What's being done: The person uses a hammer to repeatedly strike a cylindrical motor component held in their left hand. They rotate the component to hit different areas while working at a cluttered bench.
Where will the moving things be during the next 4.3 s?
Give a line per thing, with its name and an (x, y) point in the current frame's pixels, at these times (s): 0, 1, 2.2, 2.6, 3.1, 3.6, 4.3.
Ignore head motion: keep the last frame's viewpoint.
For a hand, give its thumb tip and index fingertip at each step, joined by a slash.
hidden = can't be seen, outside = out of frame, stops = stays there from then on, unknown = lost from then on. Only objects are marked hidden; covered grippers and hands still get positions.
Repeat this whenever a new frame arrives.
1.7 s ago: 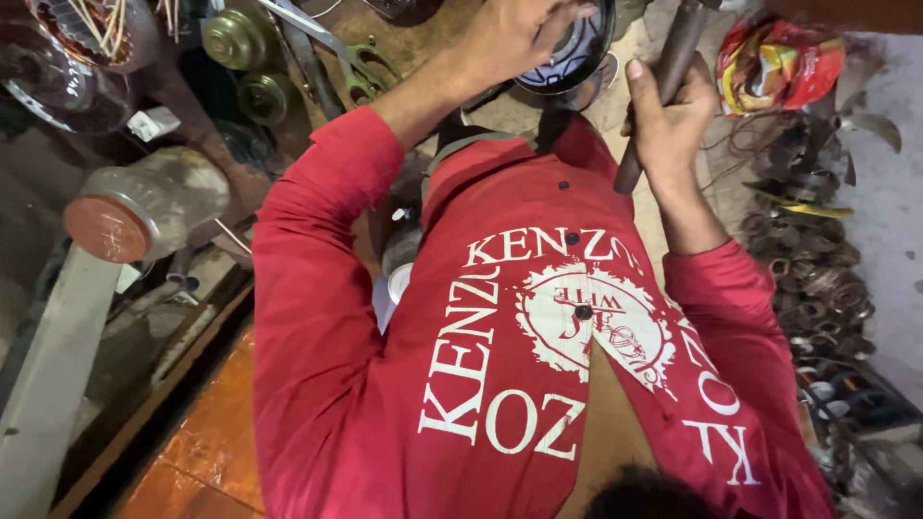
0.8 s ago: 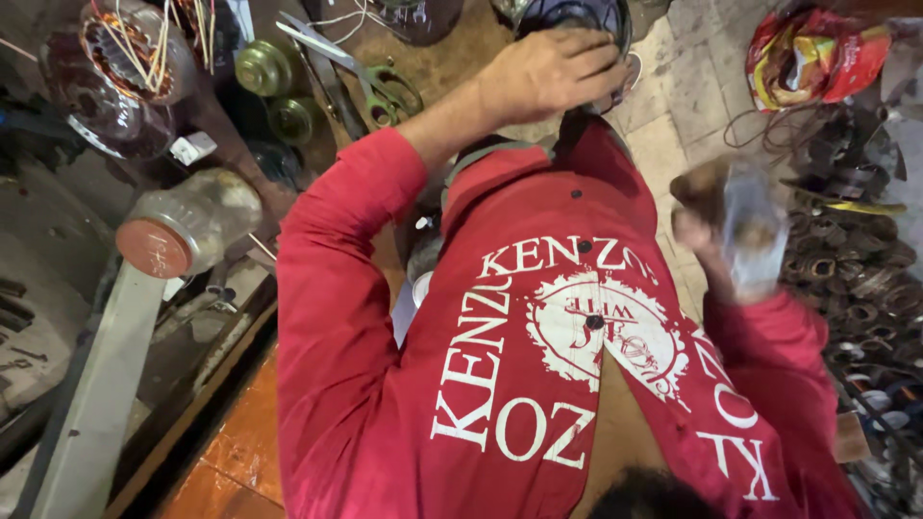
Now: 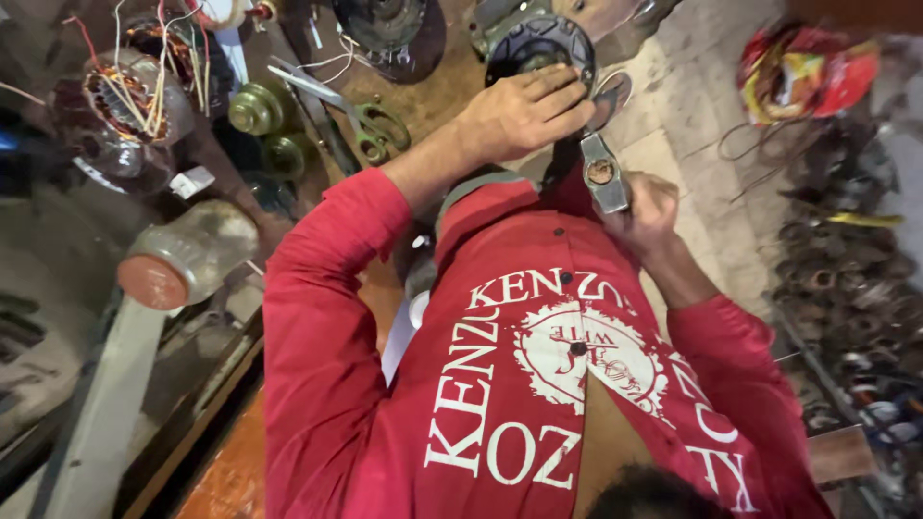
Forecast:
hammer with dark handle: (606, 180) (659, 102) (650, 126) (620, 80) (635, 92) (724, 139) (621, 214)
round black motor housing: (539, 63) (541, 123) (529, 127) (541, 118) (544, 123) (537, 104) (533, 109)
slim steel punch: hidden (564, 80) (542, 83) (528, 78) (567, 84) hidden hidden
left hand: (557, 127)/(583, 105) (561, 94)/(571, 74) (548, 87)/(553, 71) (541, 88)/(545, 72) (560, 95)/(570, 72) (560, 168)/(582, 148) (559, 164)/(581, 141)
right hand: (600, 199)/(620, 198) (616, 111)/(635, 113) (598, 136)/(628, 136) (582, 82)/(606, 75) (604, 81)/(619, 81) (679, 144)/(698, 141) (596, 228)/(609, 202)

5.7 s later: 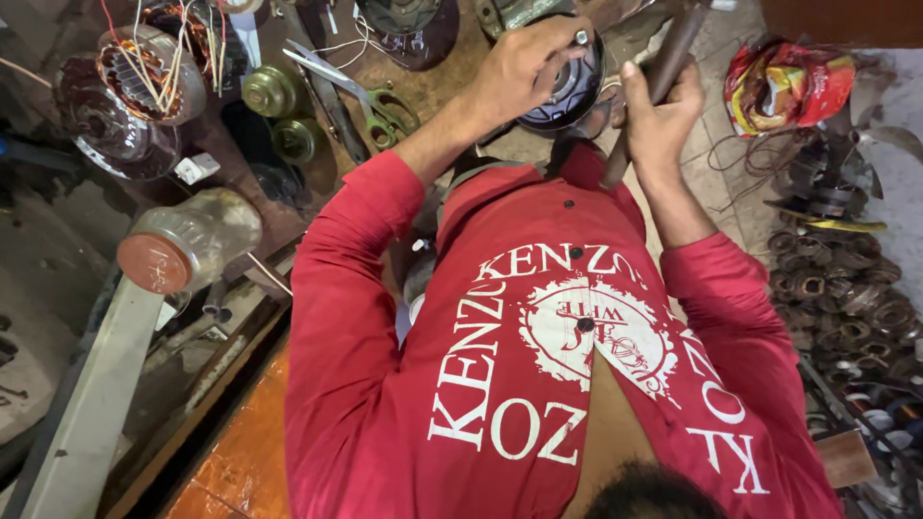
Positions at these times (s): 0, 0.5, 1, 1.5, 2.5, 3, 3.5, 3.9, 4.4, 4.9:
hammer with dark handle: (672, 58) (725, 86) (668, 90) (647, 42) (696, 82) (680, 81) (666, 80) (643, 67) (672, 78) (681, 86)
slim steel punch: (578, 40) (583, 61) (569, 32) (515, 22) (594, 48) (600, 52) (595, 51) (592, 50) (587, 49) (590, 61)
left hand: (566, 50)/(584, 25) (566, 67)/(589, 46) (565, 56)/(581, 34) (539, 15)/outside (566, 60)/(602, 29) (574, 68)/(602, 34) (556, 44)/(568, 30) (568, 49)/(572, 35) (573, 63)/(588, 42) (580, 71)/(598, 45)
right hand: (630, 65)/(649, 69) (689, 90)/(711, 93) (620, 112)/(642, 113) (607, 44)/(627, 43) (670, 101)/(672, 97) (706, 227)/(711, 208) (620, 90)/(644, 86) (612, 68)/(632, 67) (638, 73)/(657, 71) (651, 84)/(666, 79)

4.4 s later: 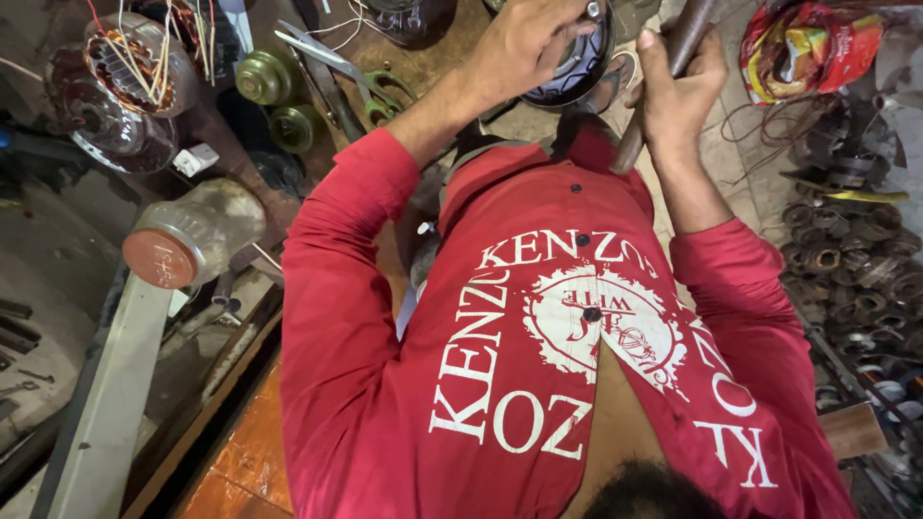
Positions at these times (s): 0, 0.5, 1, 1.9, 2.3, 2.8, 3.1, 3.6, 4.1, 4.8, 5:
hammer with dark handle: (685, 40) (694, 50) (776, 92) (705, 71) (695, 75) (669, 99) (762, 228) outside outside outside outside
round black motor housing: (565, 58) (563, 59) (563, 65) (555, 60) (567, 67) (564, 68) (561, 60) (553, 54) (560, 23) (570, 12) (549, 14)
slim steel punch: (590, 12) (593, 25) (597, 36) (578, 9) (596, 28) (604, 60) (603, 47) (540, 44) (480, 41) (488, 38) outside
left hand: (575, 28)/(591, 4) (582, 37)/(601, 7) (582, 48)/(596, 21) (570, 30)/(584, 7) (576, 43)/(594, 17) (590, 60)/(607, 33) (590, 55)/(606, 28) (570, 68)/(594, 35) (483, 37)/(490, 29) (468, 18)/(472, 20) (456, 0)/outside
right hand: (646, 35)/(668, 33) (661, 48)/(678, 42) (687, 136)/(707, 132) (686, 95)/(681, 110) (668, 98)/(667, 111) (639, 152)/(649, 153) (649, 184)/(661, 181) (595, 33)/(626, 5) (604, 1)/(623, 7) (616, 4)/(636, 6) (611, 3)/(624, 2)

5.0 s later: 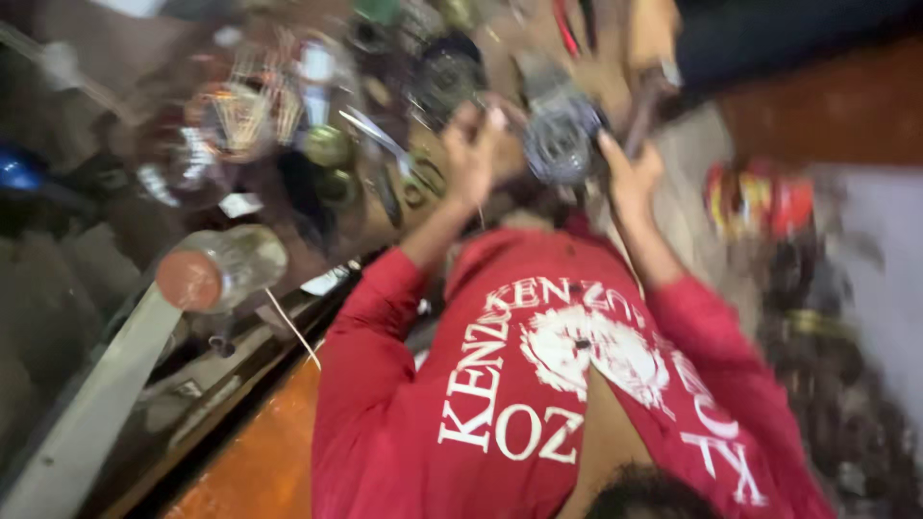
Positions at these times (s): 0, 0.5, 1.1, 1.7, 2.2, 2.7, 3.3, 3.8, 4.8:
hammer with dark handle: (645, 110) (640, 124) (633, 143) (714, 180) (772, 324) (692, 193) (666, 187) (677, 183) (633, 136)
round black motor housing: (562, 141) (571, 147) (571, 154) (572, 162) (574, 170) (574, 169) (575, 167) (576, 161) (570, 151)
slim steel punch: (499, 112) (582, 107) (592, 124) (600, 141) (612, 153) hidden hidden (607, 141) (558, 124)
left hand: (502, 114)/(508, 111) (591, 113)/(599, 94) (585, 131)/(603, 112) (585, 144)/(596, 138) (589, 160)/(600, 155) unknown
right hand: (608, 142)/(617, 144) (611, 127)/(618, 130) (611, 139)/(615, 143) (682, 190)/(692, 186) (664, 283)/(673, 270) (667, 212)/(662, 229) (647, 203)/(645, 219) (621, 193)/(638, 194) (611, 118)/(624, 121)

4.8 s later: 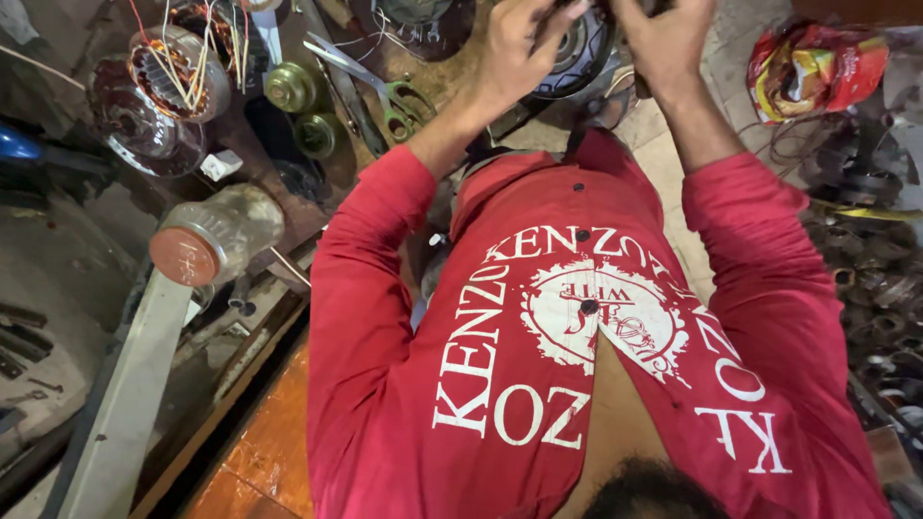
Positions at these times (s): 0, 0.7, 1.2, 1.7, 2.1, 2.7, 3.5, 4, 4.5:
hammer with dark handle: (649, 12) (721, 60) (714, 70) (660, 90) (668, 94) (653, 98) (734, 79) (708, 97) (653, 97)
round black motor housing: (568, 49) (571, 61) (573, 64) (575, 66) (569, 42) (569, 40) (569, 60) stops
slim steel punch: (548, 17) hidden hidden hidden hidden hidden (608, 23) (598, 28) hidden
left hand: (577, 8)/(573, 6) (589, 27)/(591, 23) unknown
right hand: outside (688, 57)/(710, 56) (677, 76)/(699, 71) (653, 123)/(657, 118) (659, 132)/(678, 115) (644, 147)/(658, 141) (694, 127)/(699, 143) (682, 130)/(685, 145) (661, 140)/(678, 141)

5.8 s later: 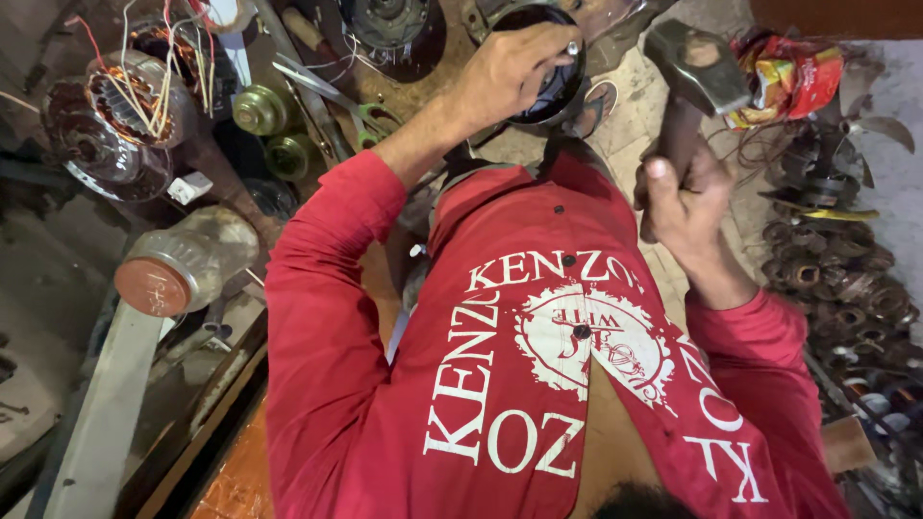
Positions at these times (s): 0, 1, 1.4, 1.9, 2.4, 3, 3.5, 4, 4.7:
hammer with dark handle: (684, 112) (579, 136) (658, 80) (618, 34) (651, 26) (641, 21) (589, 27) (578, 33) (626, 32)
round black motor housing: (539, 72) (532, 80) (522, 73) (518, 66) (526, 80) (542, 50) (536, 51) (536, 53) (550, 45)
slim steel punch: (570, 50) hidden hidden (457, 92) (462, 120) (473, 92) (482, 96) (483, 103) (483, 75)
left hand: (546, 57)/(574, 35) (544, 75)/(573, 48) (500, 30)/(504, 15) (495, 93)/(489, 78) (503, 140)/(492, 114) (514, 98)/(509, 82) (523, 104)/(513, 75) (524, 104)/(519, 81) (503, 81)/(506, 67)
right hand: (656, 157)/(650, 163) (590, 174)/(605, 183) (607, 125)/(633, 121) (570, 71)/(596, 61) (594, 69)/(618, 53) (589, 45)/(619, 35) (541, 83)/(591, 31) (545, 82)/(590, 35) (587, 66)/(618, 59)

